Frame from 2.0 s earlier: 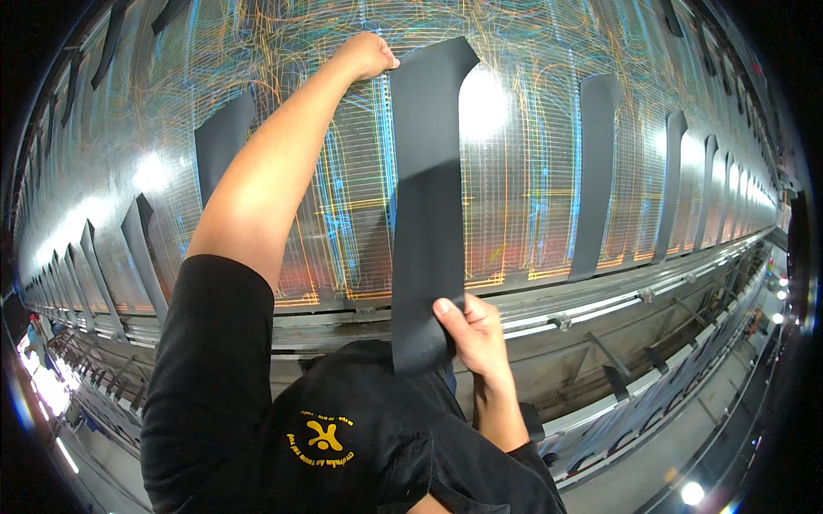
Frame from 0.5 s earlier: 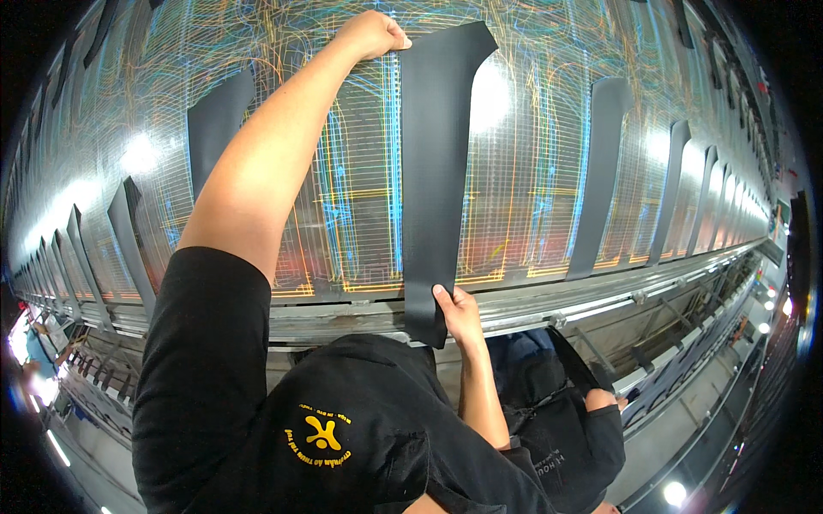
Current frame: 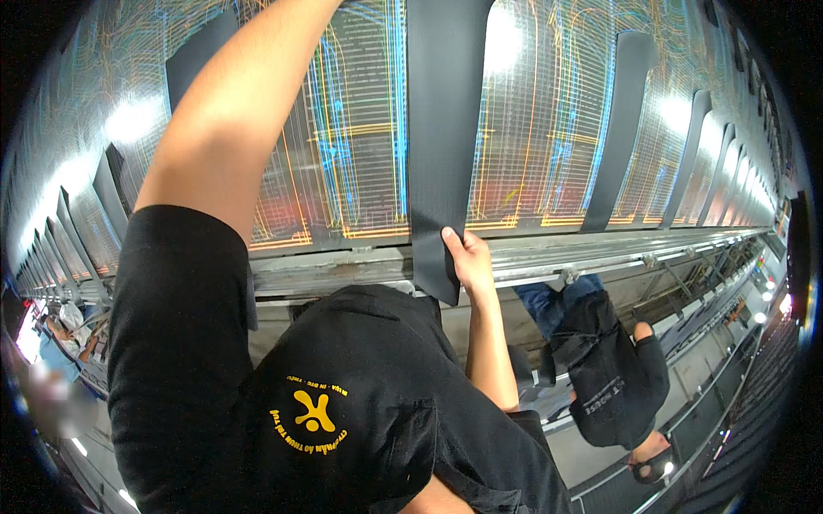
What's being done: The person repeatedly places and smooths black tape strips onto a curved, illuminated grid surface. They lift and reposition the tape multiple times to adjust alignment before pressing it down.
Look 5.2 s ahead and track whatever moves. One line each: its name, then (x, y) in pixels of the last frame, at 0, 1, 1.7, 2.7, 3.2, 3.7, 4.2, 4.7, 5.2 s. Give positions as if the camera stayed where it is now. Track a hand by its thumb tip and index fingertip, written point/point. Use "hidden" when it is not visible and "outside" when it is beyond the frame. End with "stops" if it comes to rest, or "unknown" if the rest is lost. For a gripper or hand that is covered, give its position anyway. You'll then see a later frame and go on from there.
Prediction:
black tape strip: (442, 116) (447, 121) (446, 121) (443, 115) (445, 85) (435, 92) (462, 105) stops
black tape strip: (190, 62) (190, 62) (190, 62) (190, 62) (190, 62) (190, 62) (190, 62) (208, 225) (237, 170)
left hand: outside outside outside (482, 74)/(487, 22) (467, 174)/(476, 125) (416, 221)/(451, 189) (211, 228)/(204, 229) (213, 224)/(234, 222) (178, 33)/(187, 22)
right hand: (447, 232)/(440, 239) (449, 231)/(451, 251) (448, 231)/(456, 253) (443, 234)/(444, 241) (426, 249)/(437, 237) (416, 240)/(433, 224) (319, 272)/(325, 252) (227, 313)/(230, 307) (261, 294)/(266, 292)

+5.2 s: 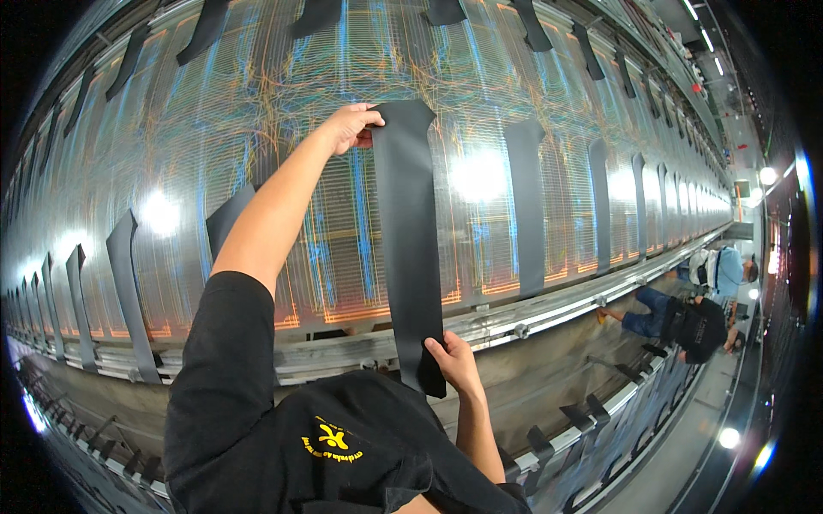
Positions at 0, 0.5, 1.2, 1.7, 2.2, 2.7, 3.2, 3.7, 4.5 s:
black tape strip: (410, 238) (401, 234) (399, 234) (397, 234) (395, 233) (393, 233) (392, 230) (391, 241) (390, 212)
left hand: (384, 119)/(383, 116) (372, 125)/(370, 121) (370, 128)/(367, 122) (368, 124)/(368, 120) (368, 124)/(368, 119) (367, 125)/(372, 108) (399, 316)/(411, 281) (417, 159)/(413, 127) (395, 308)/(406, 277)
right hand: (429, 338)/(427, 341) (420, 325)/(422, 333) (418, 328)/(421, 338) (412, 326)/(417, 335) (410, 324)/(422, 337) (409, 325)/(420, 336) (407, 323)/(414, 331) (407, 331)/(421, 322) (398, 323)/(406, 325)

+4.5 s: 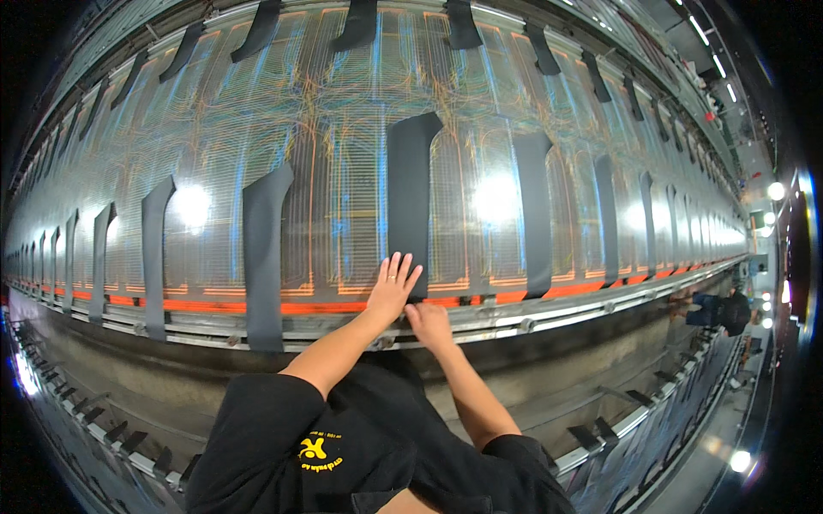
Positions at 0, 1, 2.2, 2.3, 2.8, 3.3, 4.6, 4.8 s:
black tape strip: (262, 257) (265, 266) (293, 221) (292, 222) (291, 222) (291, 224) (290, 232) (290, 233)
left hand: (406, 296)/(419, 267) (251, 243)/(267, 255) (277, 136)/(279, 132) (277, 136)/(279, 132) (277, 136)/(279, 132) (268, 140)/(276, 131) stops
right hand: (407, 308)/(415, 314) (232, 320)/(239, 322) (280, 298)/(282, 304) (279, 296)/(282, 303) (278, 296)/(282, 302) (277, 301)/(279, 307) (279, 302)/(287, 318) (277, 301)/(287, 317)

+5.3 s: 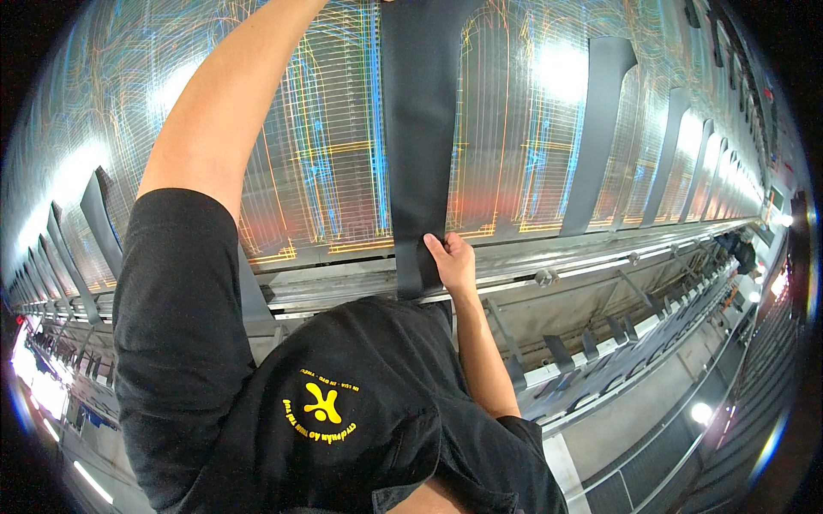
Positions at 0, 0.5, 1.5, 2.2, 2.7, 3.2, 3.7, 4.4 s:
black tape strip: (419, 139) (419, 140) (418, 136) (423, 143) (364, 226) (423, 220) (453, 140) (454, 127)
left hand: outside outside (464, 100)/(478, 53) (432, 129)/(417, 83) (369, 57)/(407, 40) (325, 81)/(336, 76) outside outside
right hand: (427, 237)/(440, 252) (426, 236)/(441, 251) (426, 252)/(433, 255) (428, 248)/(429, 262) (441, 325)/(455, 341) (457, 321)/(471, 331) (473, 279)/(483, 293) (484, 263)/(488, 284)

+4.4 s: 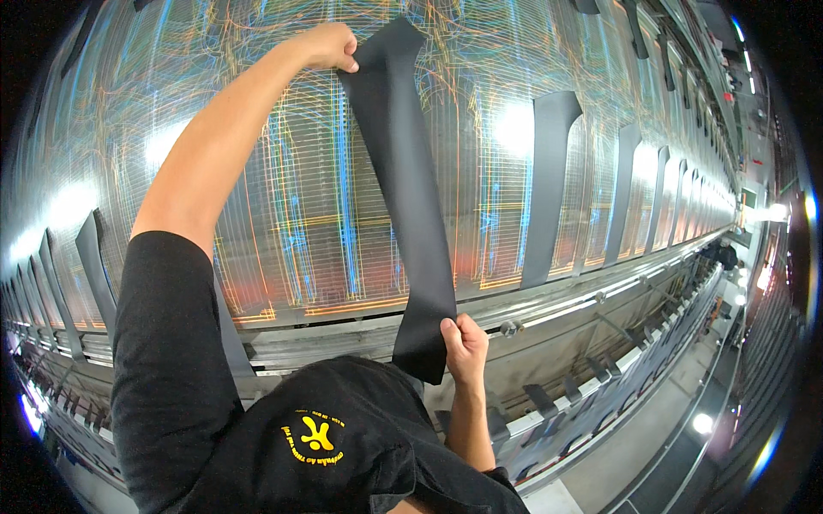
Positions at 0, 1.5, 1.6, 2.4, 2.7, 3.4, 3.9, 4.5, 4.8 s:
black tape strip: (410, 199) (390, 214) (391, 213) (388, 211) (387, 211) (385, 212) (386, 212) (386, 210) (386, 203)
left hand: (352, 72)/(339, 62) (366, 80)/(360, 74) (366, 80)/(360, 74) (363, 77)/(359, 71) (365, 77)/(360, 70) (361, 76)/(358, 70) (361, 75)/(360, 70) (372, 133)/(379, 90) (384, 289)/(396, 244)
right hand: (444, 318)/(450, 337) (415, 328)/(414, 322) (415, 328)/(414, 321) (412, 321)/(410, 318) (406, 317)/(406, 315) (403, 312)/(409, 316) stops

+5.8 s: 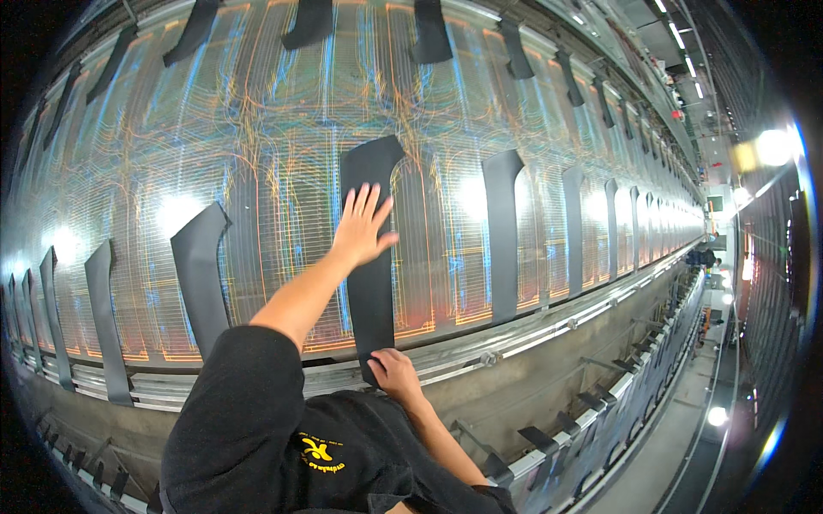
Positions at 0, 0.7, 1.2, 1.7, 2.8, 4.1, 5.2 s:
black tape strip: (370, 267) (370, 242) (385, 242) stops
black tape strip: (201, 283) (201, 283) (201, 283) (215, 347) (219, 270) (223, 272) (227, 281)
left hand: (397, 237)/(390, 198) (367, 349)/(364, 318) (188, 334)/(196, 338) (194, 292)/(207, 292) (203, 167)/(204, 161) stops
right hand: (372, 360)/(376, 351) (389, 346)/(391, 338) (255, 376)/(270, 378) (228, 412)/(242, 423) (248, 368)/(248, 362) (250, 366)/(251, 362) (245, 364)/(250, 371)

